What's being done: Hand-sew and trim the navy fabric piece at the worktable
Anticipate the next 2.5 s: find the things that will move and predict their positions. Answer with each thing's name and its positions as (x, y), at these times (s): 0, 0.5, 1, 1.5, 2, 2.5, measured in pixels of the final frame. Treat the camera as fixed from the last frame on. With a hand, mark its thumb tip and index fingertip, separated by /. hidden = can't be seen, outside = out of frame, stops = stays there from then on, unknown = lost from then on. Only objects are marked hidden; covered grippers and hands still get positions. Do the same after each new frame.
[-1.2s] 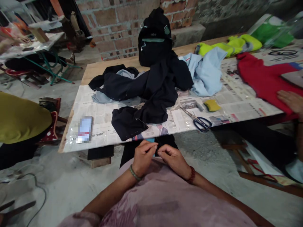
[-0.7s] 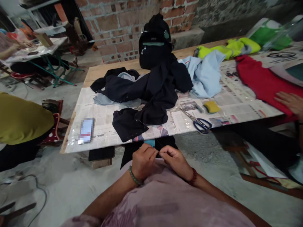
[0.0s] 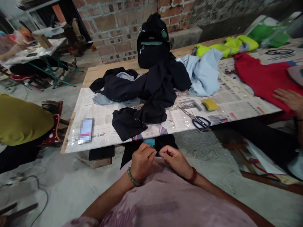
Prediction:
left hand: (154, 151)/(157, 153) (156, 152)/(157, 154) (159, 154)/(158, 156) (155, 153)/(154, 143) stops
right hand: (160, 153)/(160, 155) (160, 152)/(161, 155) (160, 153)/(161, 157) (161, 153)/(162, 156) (164, 152)/(165, 155) (168, 150)/(169, 153)

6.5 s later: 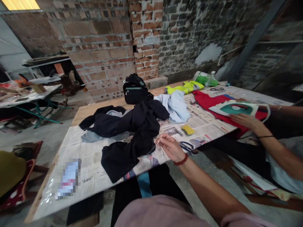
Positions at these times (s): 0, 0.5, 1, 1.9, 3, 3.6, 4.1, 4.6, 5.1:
sewing needle with thread: (156, 141) (158, 144) (150, 158) (146, 179) (147, 179) (148, 178) (147, 179) (146, 178) (145, 181)
right hand: (160, 139)/(161, 138) (162, 142)/(163, 141) (153, 156)/(154, 156) (148, 174)/(149, 174) (150, 171)/(151, 173) (151, 172)/(151, 173) (148, 176)/(148, 176) (147, 176)/(145, 179) (146, 186)/(145, 185)

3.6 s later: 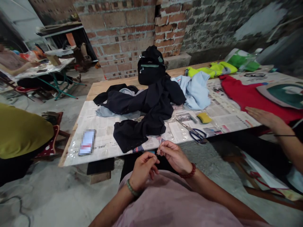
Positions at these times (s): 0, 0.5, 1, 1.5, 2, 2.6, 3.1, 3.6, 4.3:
sewing needle with thread: (158, 151) (156, 152) (155, 151) (154, 154) (155, 155) (157, 157) (159, 157) (160, 157) (163, 157)
left hand: (157, 156)/(157, 160) (155, 155)/(157, 154) (157, 155)/(156, 159) (154, 152)/(154, 155) (153, 153)/(151, 155) (151, 152)/(150, 157) (150, 152)/(148, 157) stops
right hand: (162, 147)/(161, 148) (159, 150)/(158, 150) (157, 150)/(155, 152) (154, 158)/(153, 157) (158, 157)/(160, 159) (162, 157)/(163, 159) (169, 157)/(170, 159) (172, 157)/(173, 159) (178, 157)/(179, 159)

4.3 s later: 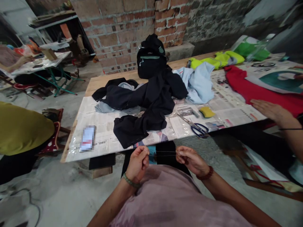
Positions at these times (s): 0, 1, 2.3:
sewing needle with thread: (163, 153) (156, 148) (158, 144)
left hand: (148, 149)/(147, 152) (157, 152)/(156, 157) (132, 148)/(133, 146)
right hand: (179, 153)/(180, 154) (166, 147)/(162, 147) (182, 137)/(181, 138)

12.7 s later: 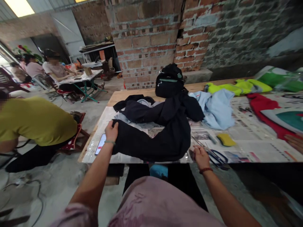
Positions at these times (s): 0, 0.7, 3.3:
navy fabric garment: (170, 129) (171, 123) (164, 127)
right hand: (195, 145)/(192, 146) (194, 146)/(192, 147) (224, 140)/(221, 138)

